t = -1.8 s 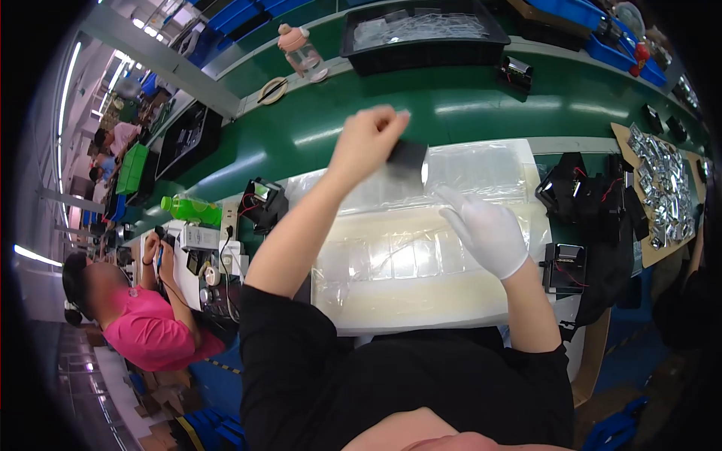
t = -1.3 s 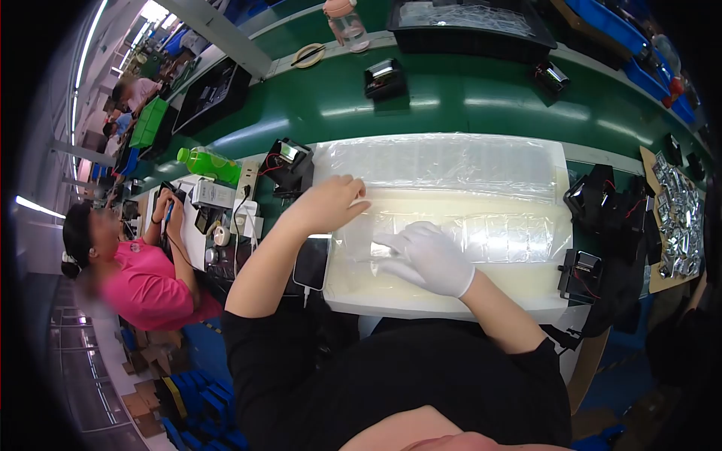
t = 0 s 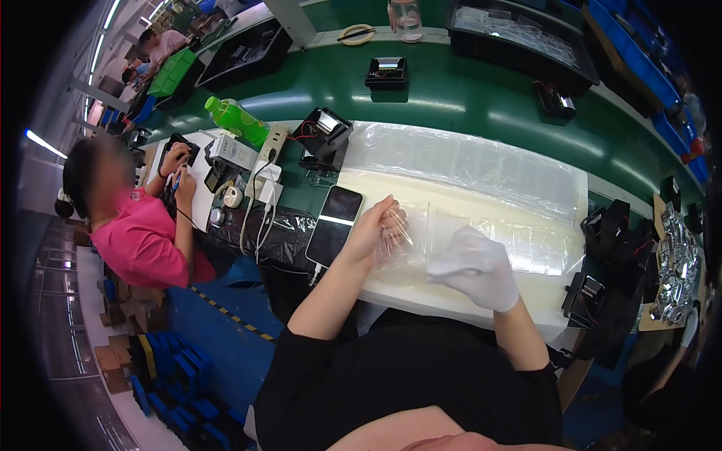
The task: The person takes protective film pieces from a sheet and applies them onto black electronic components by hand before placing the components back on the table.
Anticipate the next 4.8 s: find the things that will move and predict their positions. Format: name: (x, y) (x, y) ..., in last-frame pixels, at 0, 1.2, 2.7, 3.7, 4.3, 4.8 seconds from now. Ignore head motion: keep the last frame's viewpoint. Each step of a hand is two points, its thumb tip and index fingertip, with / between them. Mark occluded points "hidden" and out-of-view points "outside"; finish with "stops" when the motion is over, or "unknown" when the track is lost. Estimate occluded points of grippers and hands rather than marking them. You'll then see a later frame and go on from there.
black electronic component: (555, 100) (548, 95) (492, 81) (379, 77) stops
clear plastic film sheet: (457, 239) (511, 241) (459, 239) (454, 245) (449, 236) (455, 237)
small clear film piece: hidden hidden hidden hidden (445, 220) (462, 212)
left hand: (393, 199)/(383, 217) (518, 94)/(513, 94) (473, 96)/(468, 101) (413, 207)/(410, 219) (412, 207)/(403, 213) (329, 154)/(316, 145)
right hand: (436, 284)/(433, 269) (529, 247)/(523, 243) (480, 226)/(478, 212) (423, 255)/(422, 219) (444, 246)/(441, 241) (484, 223)/(485, 211)

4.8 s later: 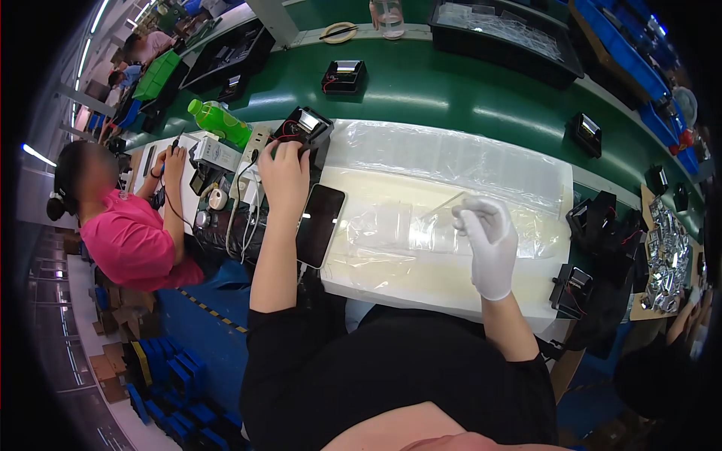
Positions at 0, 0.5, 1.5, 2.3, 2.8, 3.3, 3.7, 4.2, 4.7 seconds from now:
black electronic component: (305, 130) (389, 215) (438, 76) (340, 63) stops
clear plastic film sheet: (434, 231) (434, 231) (434, 231) (450, 255) (465, 244) (456, 252) (456, 251) (455, 255) (455, 242)
left hand: (311, 153)/(298, 144) (375, 152)/(379, 180) (437, 99)/(435, 94) (413, 210)/(394, 230) (414, 196)/(403, 221) (430, 202)/(436, 221) (433, 215)/(433, 234) (438, 220)/(425, 235) (410, 192)/(401, 202)
right hand: (466, 217)/(467, 204) (457, 211)/(449, 201) (457, 227)/(449, 204) (444, 256)/(449, 253) (468, 275)/(471, 269) (454, 262)/(453, 224) (438, 255)/(436, 222) (452, 244)/(442, 238) (529, 228)/(530, 219)

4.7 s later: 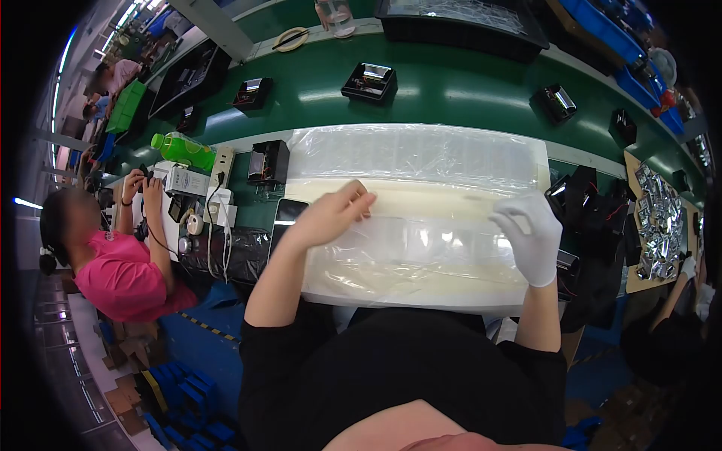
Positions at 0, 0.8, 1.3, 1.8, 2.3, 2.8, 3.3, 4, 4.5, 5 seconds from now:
black electronic component: (370, 82) (364, 76) (438, 103) (468, 216) (461, 167) (202, 128) stops
clear plastic film sheet: (412, 250) (412, 250) (412, 250) (412, 250) (412, 250) (428, 245) (428, 251) (440, 249) (428, 252) (427, 247)
small clear film piece: (483, 210) (490, 198) (499, 192) (461, 200) hidden hidden hidden hidden hidden hidden
left hand: (369, 197)/(364, 206) (364, 92)/(361, 78) (400, 86)/(398, 78) (433, 128)/(443, 154) (431, 95)/(448, 122) (386, 151)/(376, 155) (387, 214)/(376, 233) (387, 213)/(381, 226) (392, 225)/(387, 228) (393, 229)/(387, 225)
right hand: (496, 220)/(495, 211) (506, 190)/(502, 184) (511, 194)/(512, 178) (478, 212)/(476, 201) (444, 225)/(452, 198) (455, 273)/(453, 243) (450, 265)/(453, 254) (495, 255)/(510, 228) (424, 254)/(419, 213) (446, 250)/(442, 240)

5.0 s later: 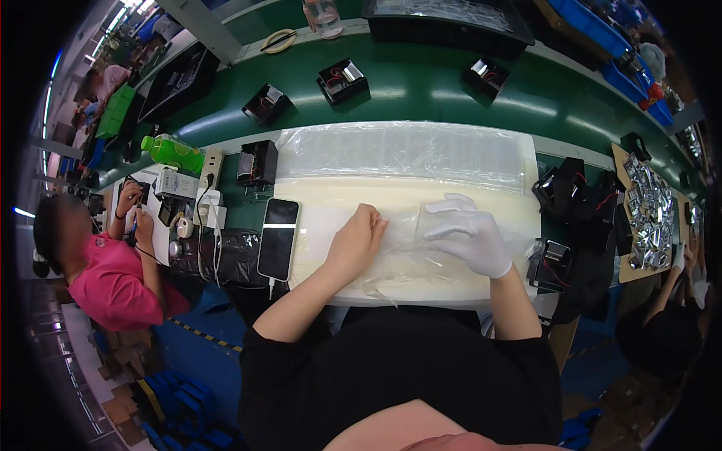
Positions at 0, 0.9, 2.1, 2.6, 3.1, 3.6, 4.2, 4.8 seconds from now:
black electronic component: (343, 82) (335, 64) (386, 103) (290, 92) stops
black electronic component: (485, 78) (485, 78) (485, 78) (485, 78) (485, 78) (485, 78) (333, 69) (470, 177)
clear plastic film sheet: (417, 242) (409, 233) (409, 233) (412, 235) (410, 239) (416, 234) (415, 220) (415, 220)
small clear film piece: (424, 221) (486, 177) hidden hidden hidden hidden hidden hidden
small clear film piece: hidden hidden hidden hidden hidden (471, 237) (497, 194) (465, 175)
left hand: (383, 226)/(377, 222) (332, 84)/(327, 76) (368, 81)/(372, 105) (392, 204)/(385, 207) (397, 217)/(392, 214) (392, 216)/(386, 213) (332, 90)/(332, 74) (402, 110)/(429, 149)
right hand: (436, 244)/(432, 233) (501, 177)/(499, 166) (429, 209)/(424, 182) (415, 238)/(405, 193) (416, 238)/(412, 213) (479, 255)/(484, 246) (506, 197)/(505, 182) (484, 182)/(476, 175)

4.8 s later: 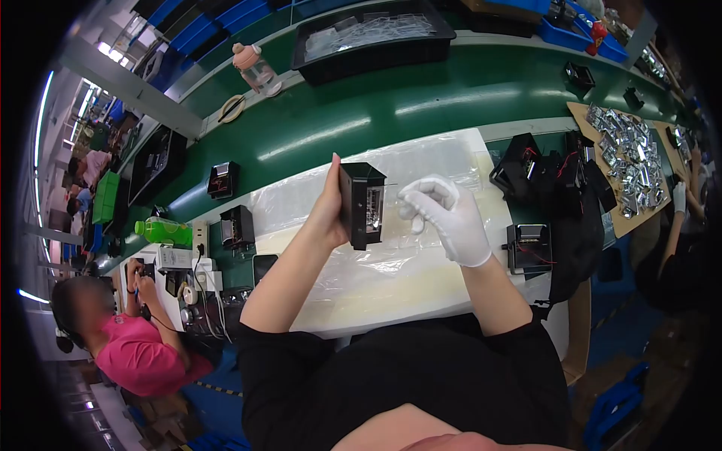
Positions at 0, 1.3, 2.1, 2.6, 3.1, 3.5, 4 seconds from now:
black electronic component: (362, 205) (275, 159) stops
clear plastic film sheet: (384, 250) (374, 255) (396, 255) (380, 252) (381, 254) (384, 260) (370, 262)
left hand: (332, 153)/(368, 179) (359, 192)/(354, 179) (366, 229)/(358, 230) (328, 219)/(328, 233) (338, 225)/(335, 235) (340, 223)/(340, 230) (352, 229)/(355, 215)
right hand: (411, 197)/(403, 192) (409, 254)/(405, 225) (449, 233)/(444, 222) (442, 264)/(438, 256) (436, 272)/(442, 270) (454, 260)/(452, 255) (393, 253)/(379, 216)

